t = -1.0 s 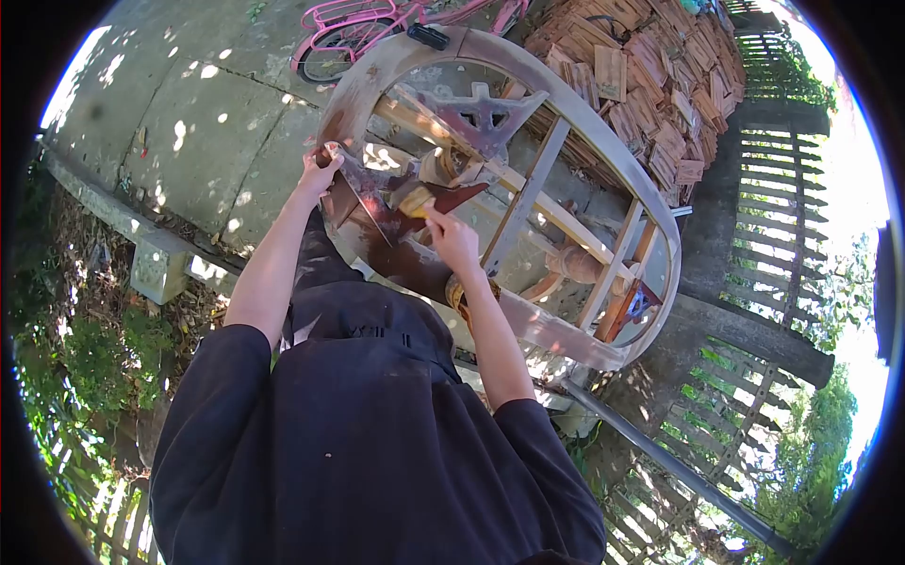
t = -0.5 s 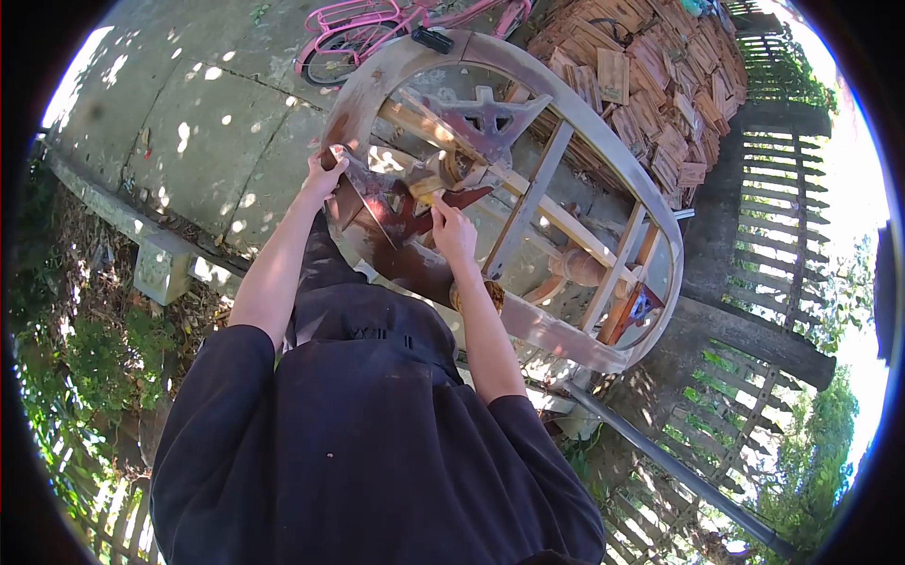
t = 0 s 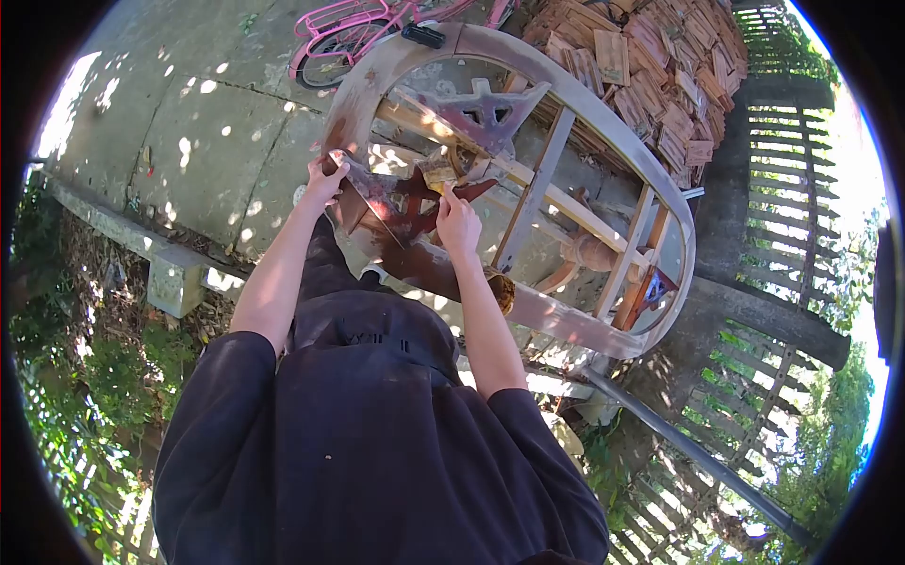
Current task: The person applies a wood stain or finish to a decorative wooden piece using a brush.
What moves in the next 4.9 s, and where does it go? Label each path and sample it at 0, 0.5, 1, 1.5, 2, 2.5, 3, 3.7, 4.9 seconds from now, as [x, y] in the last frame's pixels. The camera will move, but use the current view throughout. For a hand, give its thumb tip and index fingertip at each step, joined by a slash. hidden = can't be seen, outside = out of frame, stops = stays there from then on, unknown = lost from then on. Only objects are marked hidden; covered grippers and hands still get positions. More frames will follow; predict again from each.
paintbrush with yellow handle: [443, 182] [439, 185] [422, 189] [361, 190] [356, 196] [376, 217] [375, 227] [363, 215] [406, 236]
left hand: [348, 163]/[322, 158] [349, 163]/[329, 148] [343, 161]/[337, 156] stops
right hand: [443, 198]/[445, 183] [440, 204]/[444, 190] [408, 201]/[419, 195] [360, 215]/[367, 199] [349, 222]/[358, 205] [357, 230]/[374, 223] [358, 234]/[379, 231] [350, 239]/[369, 230] [389, 246]/[404, 246]

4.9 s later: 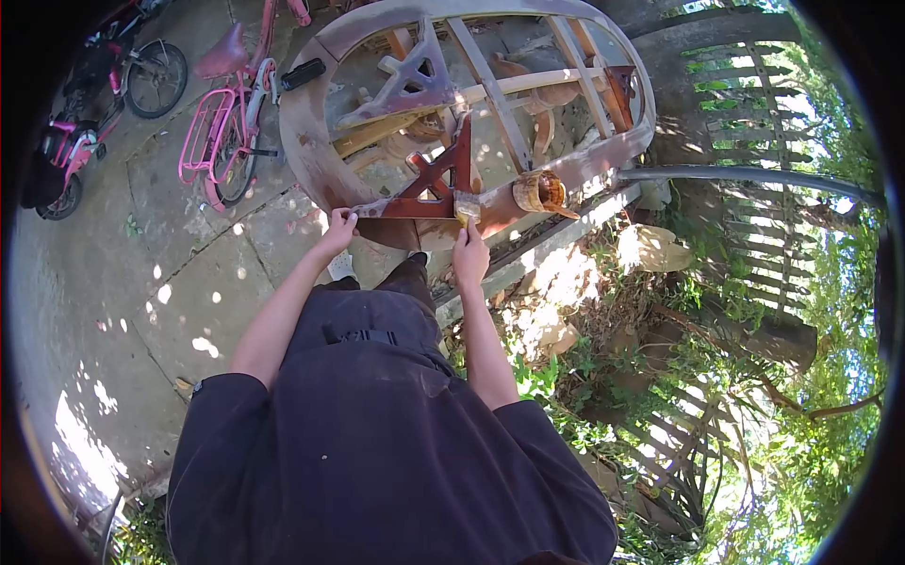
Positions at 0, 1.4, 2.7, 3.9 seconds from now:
paintbrush with yellow handle: [467, 212] [425, 194] [431, 218] [391, 239]
left hand: [355, 212]/[349, 210] [338, 215]/[339, 219] [321, 198]/[308, 168] [287, 197]/[303, 172]
right hand: [465, 229]/[471, 219] [428, 213]/[430, 198] [420, 238]/[426, 222] [386, 259]/[391, 249]

